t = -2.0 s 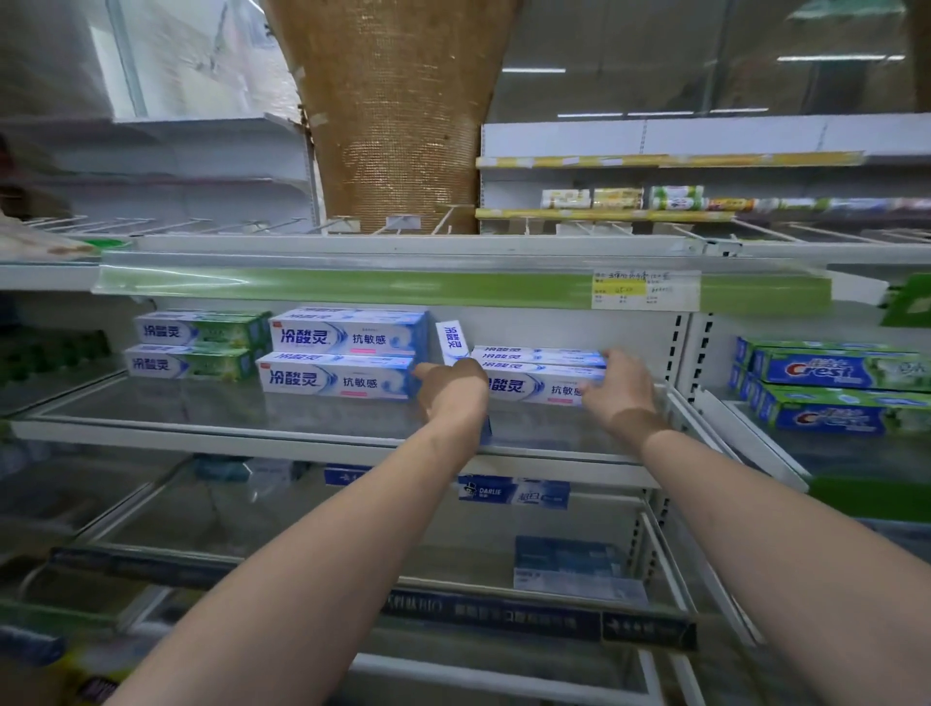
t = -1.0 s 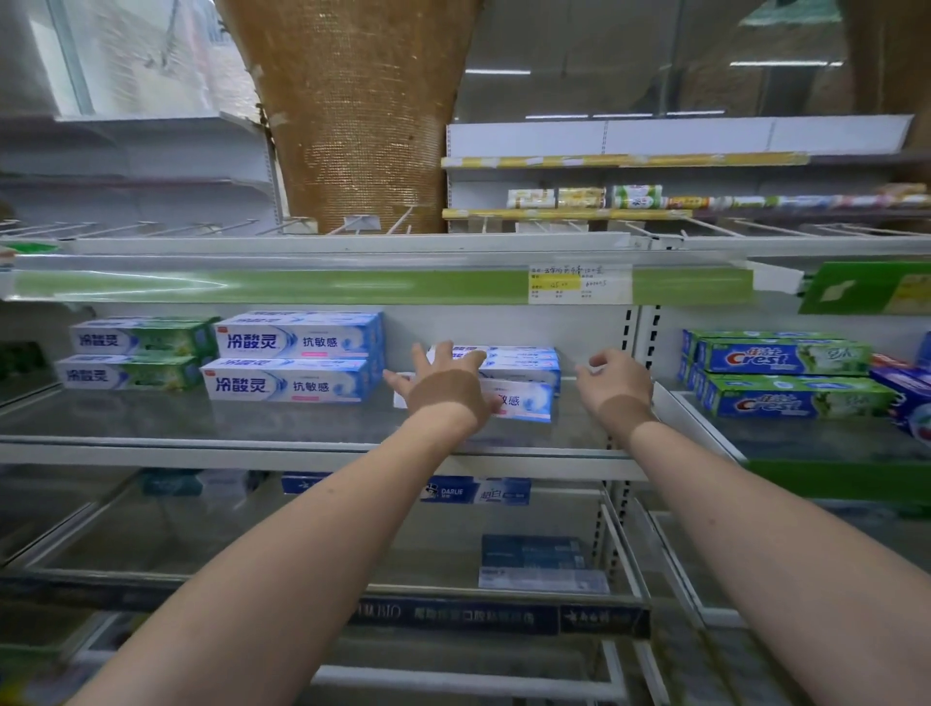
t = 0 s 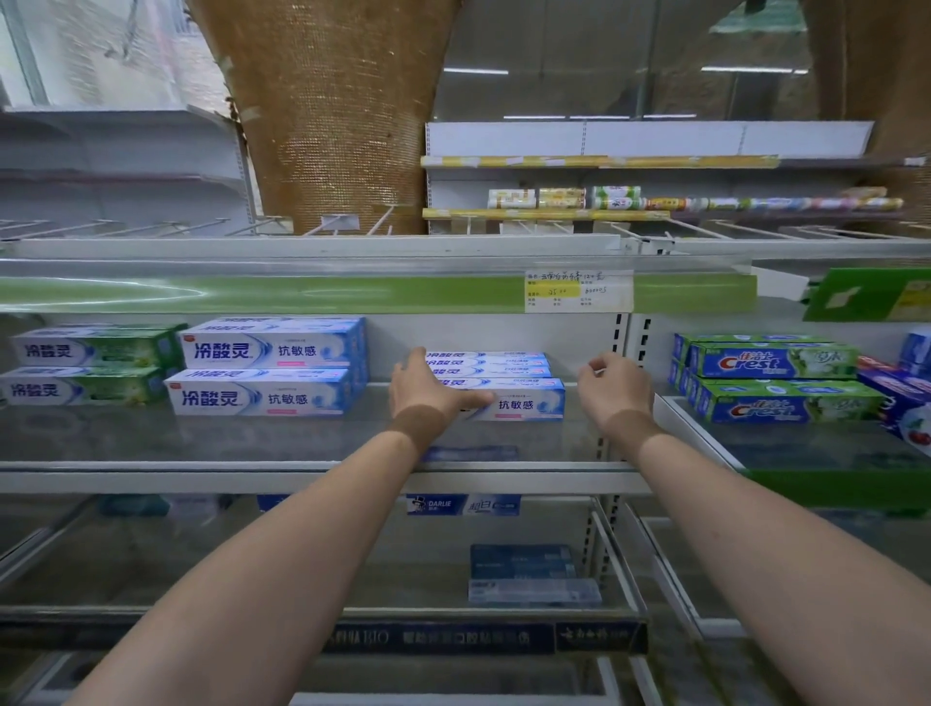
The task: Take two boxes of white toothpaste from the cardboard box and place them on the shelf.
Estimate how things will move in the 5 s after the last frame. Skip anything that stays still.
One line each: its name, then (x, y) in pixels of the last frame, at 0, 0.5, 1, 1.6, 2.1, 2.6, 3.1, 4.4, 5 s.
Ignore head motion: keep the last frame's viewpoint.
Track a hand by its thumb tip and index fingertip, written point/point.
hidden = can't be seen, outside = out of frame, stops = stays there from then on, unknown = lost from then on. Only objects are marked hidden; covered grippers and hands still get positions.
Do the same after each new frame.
left hand: (493, 395)/(420, 353) (500, 392)/(444, 386) (490, 385)/(435, 372) (317, 402)/(284, 377) outside outside outside outside outside
right hand: (591, 367)/(587, 370) (611, 372)/(612, 370) (602, 369)/(605, 357) (402, 378)/(399, 368) outside outside outside outside outside

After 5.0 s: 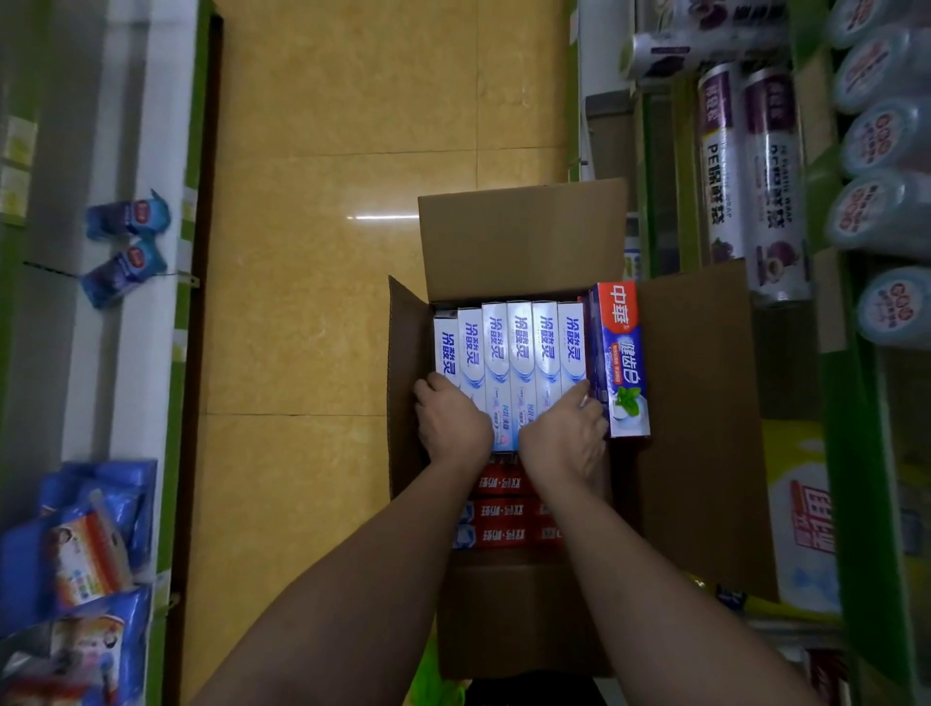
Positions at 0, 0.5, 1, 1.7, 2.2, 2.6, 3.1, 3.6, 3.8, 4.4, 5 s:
white toothpaste box: (448, 364) (450, 374) (455, 381) (444, 365) (439, 356) (469, 364) (409, 372) hidden hidden hidden hidden
white toothpaste box: (473, 364) (473, 364) (473, 364) hidden hidden (439, 350) (594, 416) hidden hidden hidden hidden
left hand: (472, 407)/(442, 382) (456, 412)/(430, 390) (469, 423)/(444, 393) (462, 397)/(437, 364) (463, 387)/(448, 357) (492, 403)/(468, 350) (425, 451)/(437, 351) unknown
right hand: (532, 423)/(591, 383) (537, 422)/(577, 389) (537, 420)/(565, 396) (448, 430)/(472, 406) (455, 432)/(478, 419) (491, 458)/(517, 442) (564, 481)/(593, 486) unknown

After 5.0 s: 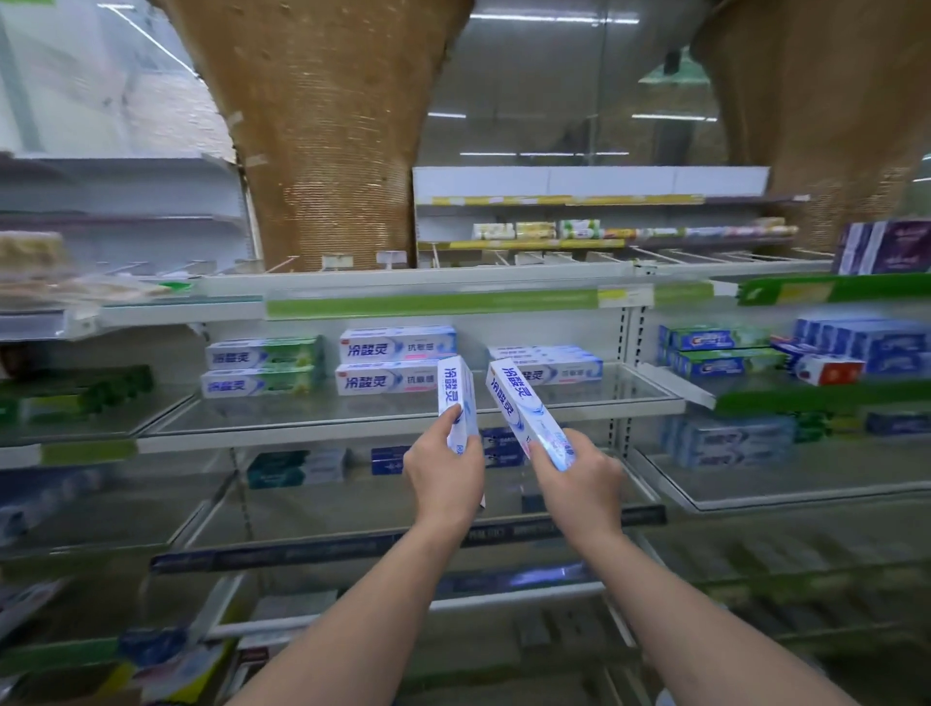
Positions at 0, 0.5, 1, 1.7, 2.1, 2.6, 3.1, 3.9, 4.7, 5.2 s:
white toothpaste box: (457, 405) (466, 364) (471, 349) (490, 348) (489, 349) (520, 354) (539, 359) (543, 341) stops
white toothpaste box: (528, 413) (535, 388) (544, 390) (553, 378) (551, 379) (567, 378) stops
left hand: (468, 433)/(454, 403) (479, 383)/(467, 363) (488, 365)/(470, 348) (506, 364)/(486, 347) (502, 362)/(485, 349) (525, 350)/(518, 339) (534, 365)/(526, 343) (538, 343)/(539, 345) (537, 336)/(540, 337) (546, 329)/(538, 329)
right hand: (541, 444)/(552, 450) (549, 406)/(563, 409) (554, 393)/(564, 383) (577, 369)/(582, 362) (576, 368)/(582, 362) (592, 346)/(595, 355) (600, 338)/(600, 349) (604, 337)/(607, 348) (601, 333)/(604, 351) (598, 337)/(597, 340)

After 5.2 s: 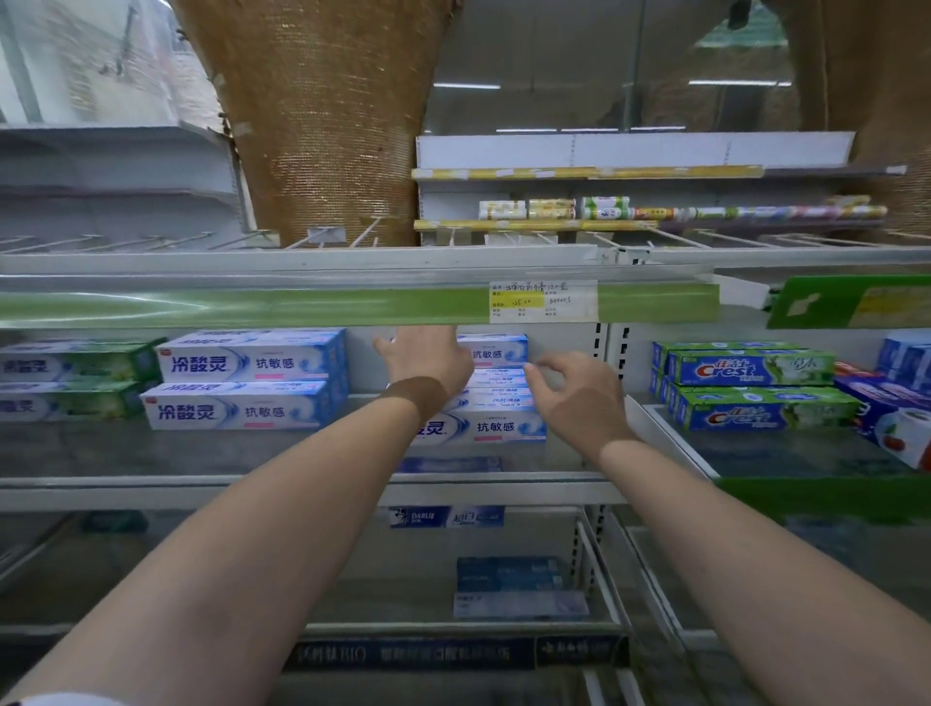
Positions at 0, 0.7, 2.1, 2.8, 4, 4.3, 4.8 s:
left hand: (457, 344)/(451, 342) (218, 467)/(203, 434) outside outside outside outside outside
right hand: (529, 362)/(535, 364) (294, 484)/(301, 456) outside outside outside outside outside

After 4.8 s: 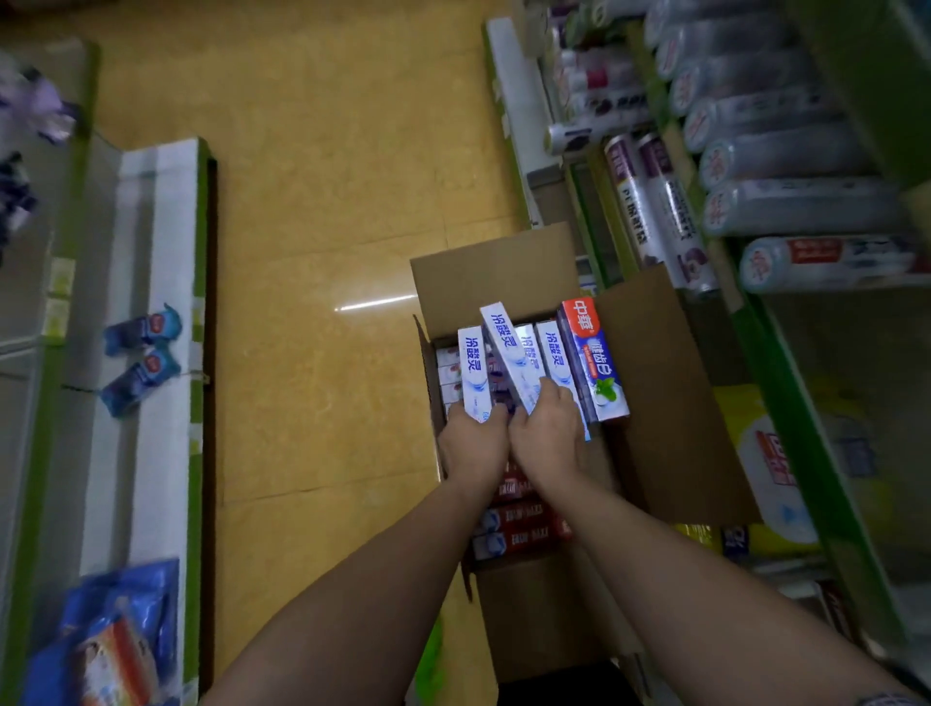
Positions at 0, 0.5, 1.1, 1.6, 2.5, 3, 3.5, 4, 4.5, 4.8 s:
white toothpaste box: (474, 376) (451, 353) hidden hidden hidden hidden hidden hidden hidden hidden
white toothpaste box: (511, 358) (557, 369) hidden hidden hidden hidden hidden hidden hidden hidden
left hand: (499, 402)/(480, 405) (469, 423)/(450, 414) unknown
right hand: (521, 410)/(541, 383) (550, 474)/(579, 435) unknown

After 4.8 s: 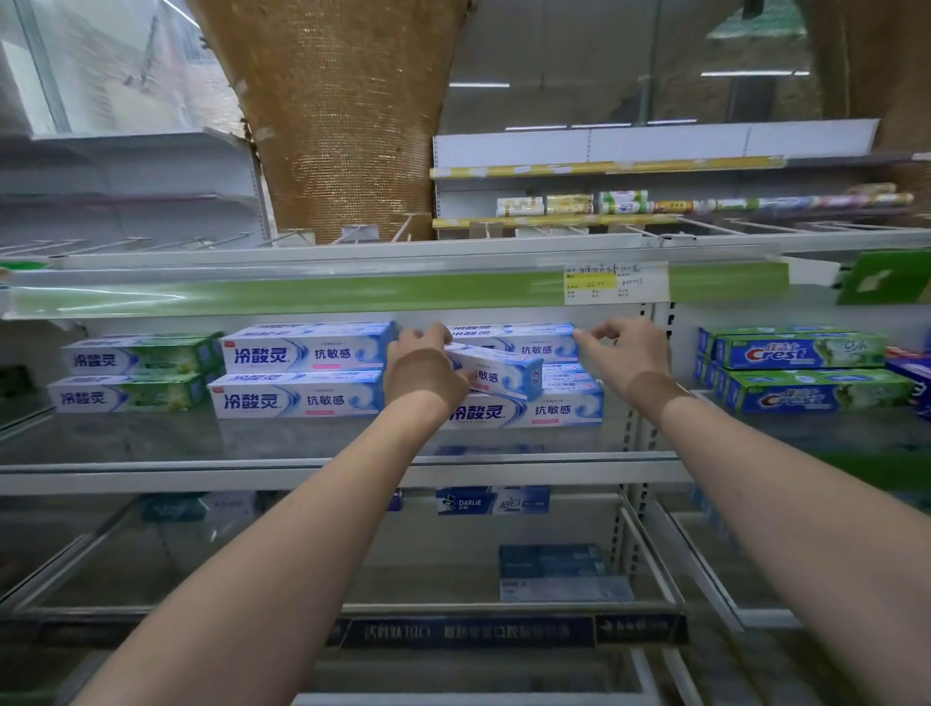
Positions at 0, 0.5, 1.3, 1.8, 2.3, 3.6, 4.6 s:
white toothpaste box: (487, 370) (510, 360) (525, 354) (495, 355) (495, 355) hidden hidden
left hand: (468, 364)/(448, 344) (512, 349)/(499, 339) (524, 344)/(513, 335) (392, 349)/(381, 336) (67, 470)/(59, 448) outside outside
right hand: (576, 327)/(586, 342) (622, 332)/(623, 369) (613, 324)/(612, 348) (474, 339)/(475, 332) (152, 457)/(166, 427) outside outside

